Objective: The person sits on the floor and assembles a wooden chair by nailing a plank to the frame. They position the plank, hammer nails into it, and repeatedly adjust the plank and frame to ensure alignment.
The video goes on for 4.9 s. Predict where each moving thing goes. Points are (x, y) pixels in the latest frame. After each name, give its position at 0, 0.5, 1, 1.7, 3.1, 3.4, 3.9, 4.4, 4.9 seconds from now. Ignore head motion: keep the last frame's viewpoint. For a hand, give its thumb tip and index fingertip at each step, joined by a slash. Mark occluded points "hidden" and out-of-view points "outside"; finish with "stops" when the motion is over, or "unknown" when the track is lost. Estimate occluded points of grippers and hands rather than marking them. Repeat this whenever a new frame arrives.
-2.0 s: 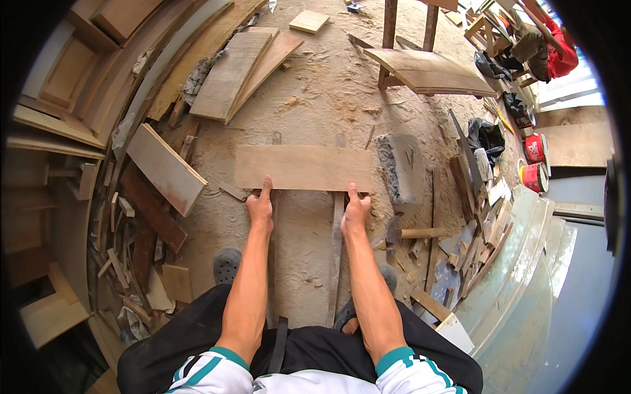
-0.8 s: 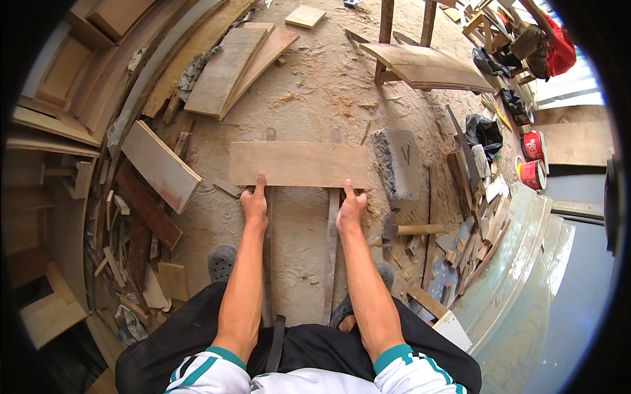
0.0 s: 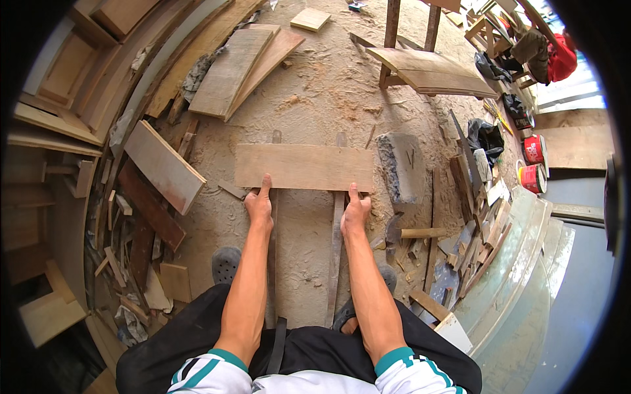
claw hammer with wooden handle: (412, 233) (412, 233) (412, 233) (412, 233) (447, 227) (415, 230) (403, 232) stops
small metal nail: hidden hidden hidden hidden (415, 216) (392, 193) (360, 193) (349, 188) (331, 171)
left hand: (269, 175)/(267, 181) (269, 175)/(268, 180) (269, 174)/(269, 181) (254, 177)/(238, 190) (413, 219)/(411, 219) (385, 197)/(385, 194) (354, 196)/(353, 195) (348, 193)/(347, 190) (325, 150)/(324, 143)
right hand: (353, 183)/(359, 182) (353, 184)/(359, 182) (354, 183)/(358, 183) (352, 182)/(358, 186) (441, 232)/(444, 229) (409, 235)/(409, 230) (398, 234)/(399, 225) (354, 188)/(345, 188) (334, 173)/(331, 172)

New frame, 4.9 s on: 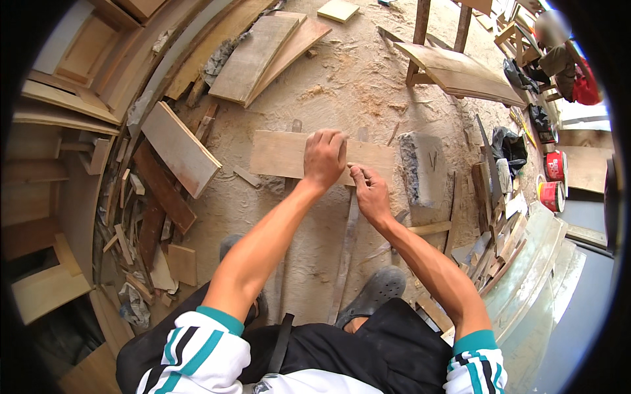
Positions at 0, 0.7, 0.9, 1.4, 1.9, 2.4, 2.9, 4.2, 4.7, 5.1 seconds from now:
small metal nail: (350, 166) (354, 170) (354, 172) (361, 167) (367, 162) (366, 157) (367, 157) (372, 156) (366, 155) (366, 155)
left hand: (346, 144)/(345, 136) (355, 136)/(347, 137) (356, 141)/(346, 144) (356, 139)/(346, 148) (353, 140)/(347, 143) (353, 141)/(347, 145) (355, 140)/(350, 141) (360, 158)/(361, 148) (355, 157)/(357, 148) (353, 153)/(356, 142)
right hand: (354, 169)/(350, 167) (357, 172)/(355, 173) (361, 168)/(358, 171) (388, 180)/(388, 176) (368, 163)/(370, 159) (370, 158)/(369, 156) (369, 158)/(369, 158) (374, 157)/(372, 156) stops

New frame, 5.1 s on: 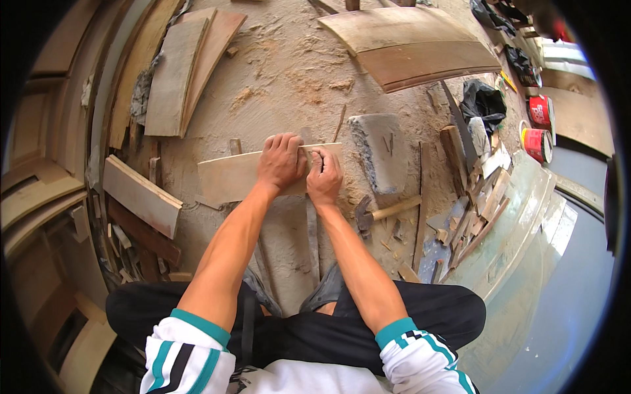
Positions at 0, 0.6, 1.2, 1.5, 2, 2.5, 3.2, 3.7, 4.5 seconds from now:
claw hammer with wooden handle: (385, 212) (385, 212) (385, 212) (385, 212) (388, 209) (381, 226) (339, 177) (328, 178) (331, 180)
left hand: (300, 151)/(300, 141) (302, 146)/(303, 138) (310, 149)/(310, 143) (311, 148)/(311, 142) (309, 146)/(308, 140) (310, 146)/(309, 139) stops
right hand: (317, 152)/(317, 149) (316, 146)/(321, 132) (316, 147)/(323, 141) (319, 148)/(325, 140) (397, 214)/(396, 205) (383, 236)/(390, 228) (329, 183)/(340, 172) (323, 181)/(332, 170) (324, 180)/(334, 164)

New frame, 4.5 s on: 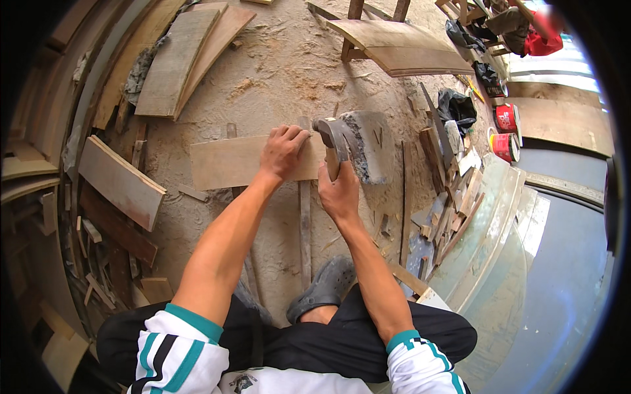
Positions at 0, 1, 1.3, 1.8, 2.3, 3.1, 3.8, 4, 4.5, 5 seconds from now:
left hand: (303, 143)/(307, 135) (307, 140)/(304, 136) (308, 140)/(304, 138) (307, 140)/(305, 136) (280, 130)/(273, 135) stops
right hand: (324, 164)/(333, 150) (322, 166)/(328, 159) (318, 167)/(326, 155) (318, 166)/(326, 163) (326, 163)/(334, 153) stops

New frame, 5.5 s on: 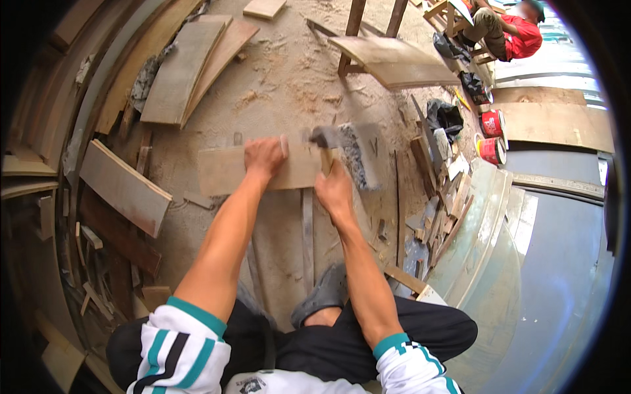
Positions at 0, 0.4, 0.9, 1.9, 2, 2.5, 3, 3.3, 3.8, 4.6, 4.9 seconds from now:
plywood plank on two wooden rails: (270, 167) (270, 167) (270, 167) (271, 167) (269, 168) (274, 166) (270, 170) (268, 161) (241, 7) (461, 106) (438, 123)
claw hammer with wooden handle: (326, 159) (333, 155) (338, 168) (359, 203) (358, 218) (363, 226) (355, 235) stops
left hand: (285, 137)/(275, 150) (286, 137)/(276, 151) (284, 137)/(274, 151) (295, 150)/(279, 146) (299, 159)/(279, 146) (273, 157)/(261, 138) (253, 200)/(233, 203) (250, 198)/(235, 196) (219, 64)/(203, 57) (451, 167)/(442, 152) (435, 173)/(425, 168)
right hand: (325, 175)/(330, 161) (327, 169)/(334, 154) (325, 173)/(332, 158) (347, 203)/(357, 203) (349, 220)/(357, 222) (343, 216)/(359, 220) (300, 230)/(315, 217) (302, 221)/(317, 207) (337, 78)/(349, 59) (484, 151)/(488, 148) (459, 161)/(463, 158)

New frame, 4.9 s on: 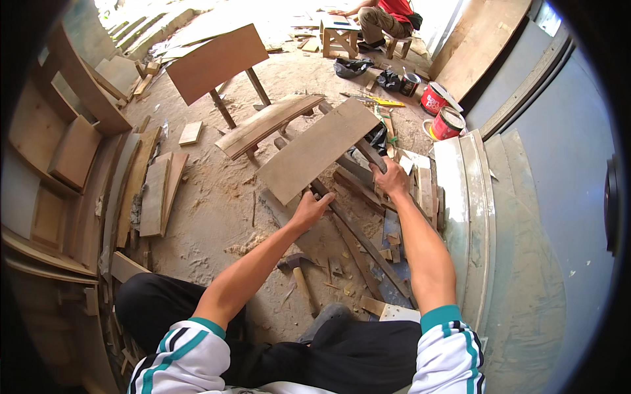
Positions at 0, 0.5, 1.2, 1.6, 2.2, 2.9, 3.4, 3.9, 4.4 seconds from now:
plywood plank on two wooden rails: (318, 150) (305, 158) (302, 155) (301, 153) (303, 158) (306, 158) (304, 159) (303, 157) (297, 151)
left hand: (335, 193)/(331, 195) (321, 198)/(312, 195) (310, 187)/(310, 190) (311, 183)/(310, 185) (313, 194)/(297, 184) (313, 194)/(302, 186) (312, 193)/(299, 187) (309, 191)/(296, 183) (306, 183)/(302, 181)
right hand: (370, 165)/(381, 159) (357, 171)/(368, 164) (354, 166)/(366, 161) (353, 163)/(366, 157) (356, 169)/(368, 162) (359, 172)/(370, 166) (356, 169)/(367, 163) (356, 169)/(367, 163) (355, 160)/(366, 156)

